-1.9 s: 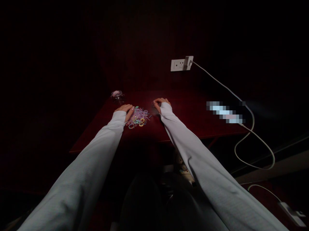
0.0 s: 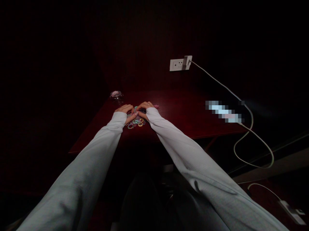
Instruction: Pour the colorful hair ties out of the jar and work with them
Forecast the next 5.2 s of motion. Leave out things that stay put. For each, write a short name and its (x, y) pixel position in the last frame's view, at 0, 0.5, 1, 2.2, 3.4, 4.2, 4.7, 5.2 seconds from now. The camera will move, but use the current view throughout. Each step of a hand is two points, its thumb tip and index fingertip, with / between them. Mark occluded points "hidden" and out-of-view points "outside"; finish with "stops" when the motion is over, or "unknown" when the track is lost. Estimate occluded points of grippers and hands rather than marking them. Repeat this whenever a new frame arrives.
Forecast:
left hand: (137, 113)/(131, 114) (137, 112)/(133, 114) (133, 109)/(132, 112) (131, 106)/(132, 111) stops

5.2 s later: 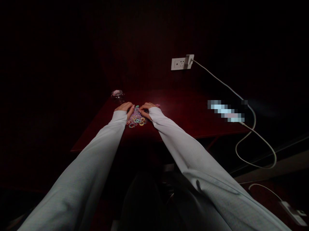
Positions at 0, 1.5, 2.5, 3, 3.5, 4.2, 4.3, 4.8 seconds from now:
left hand: (133, 105)/(132, 110) (134, 106)/(134, 110) (135, 108)/(135, 110) (136, 110)/(135, 111) (135, 110)/(134, 112) (131, 111)/(129, 112) (130, 110)/(128, 112) (133, 112)/(131, 114)
right hand: (138, 111)/(137, 111) (138, 111)/(138, 111) (139, 107)/(139, 108) (139, 106)/(139, 108) (137, 106)/(139, 109) (134, 102)/(138, 108) (135, 102)/(139, 107) (137, 101)/(141, 107)

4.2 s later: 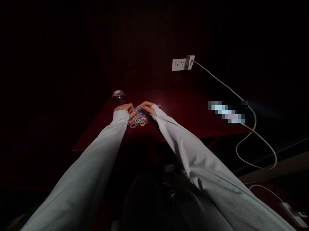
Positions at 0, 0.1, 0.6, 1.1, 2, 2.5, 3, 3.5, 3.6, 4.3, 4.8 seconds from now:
pink hair tie: (140, 107) (141, 106) (141, 106) (150, 101) (158, 106) (158, 106) hidden hidden hidden hidden hidden
left hand: (132, 111)/(130, 113) (132, 111)/(130, 112) (135, 113)/(132, 114) (135, 112)/(134, 114) (136, 110)/(136, 111) (139, 116)/(136, 113) (137, 112)/(135, 113) (136, 108)/(135, 110) (135, 108)/(135, 110) (135, 107)/(136, 108) (137, 112)/(137, 110)
right hand: (136, 103)/(140, 108) (137, 103)/(140, 108) (138, 101)/(142, 107) (151, 99)/(151, 102) (164, 99)/(162, 103) (164, 99)/(161, 103) (148, 108)/(146, 107) (142, 117)/(143, 115) (143, 119)/(142, 116) (144, 115)/(143, 115) (143, 113)/(143, 114)

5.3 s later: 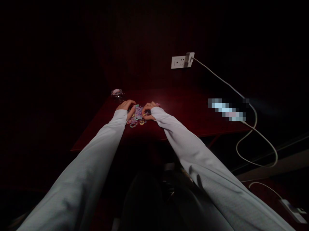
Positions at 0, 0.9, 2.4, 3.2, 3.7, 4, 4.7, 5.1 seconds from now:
left hand: (133, 106)/(136, 105) (138, 110)/(138, 109) (137, 107)/(137, 110) (137, 110)/(139, 109) stops

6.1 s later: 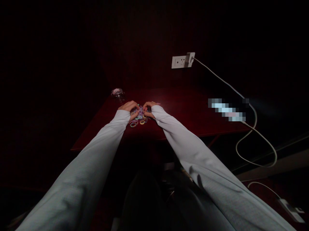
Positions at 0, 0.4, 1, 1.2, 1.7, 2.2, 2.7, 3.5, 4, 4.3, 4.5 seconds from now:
left hand: (138, 110)/(138, 110) (137, 110)/(138, 110) (138, 111)/(138, 110) (138, 112)/(138, 110) (137, 111)/(137, 110) (136, 111)/(136, 110) (135, 111)/(135, 109) (132, 109)/(132, 108) stops

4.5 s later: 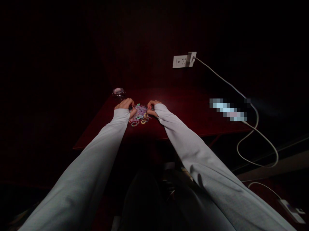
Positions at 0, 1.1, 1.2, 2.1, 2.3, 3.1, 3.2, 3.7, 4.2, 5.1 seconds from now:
left hand: (133, 109)/(132, 107) (135, 111)/(136, 108) (137, 111)/(136, 109) (138, 112)/(138, 108) (139, 111)/(140, 106) (139, 107)/(139, 108) (139, 107)/(140, 108) (140, 109)/(140, 107) (139, 108)/(140, 108) (137, 106)/(137, 108)
right hand: (148, 111)/(148, 109) (146, 113)/(145, 111) (145, 113)/(144, 111) (146, 110)/(145, 109) (145, 110)/(145, 109) (143, 110)/(143, 105) (143, 110)/(142, 107) (142, 108)/(143, 109) (142, 109)/(144, 110) (144, 108)/(145, 109)

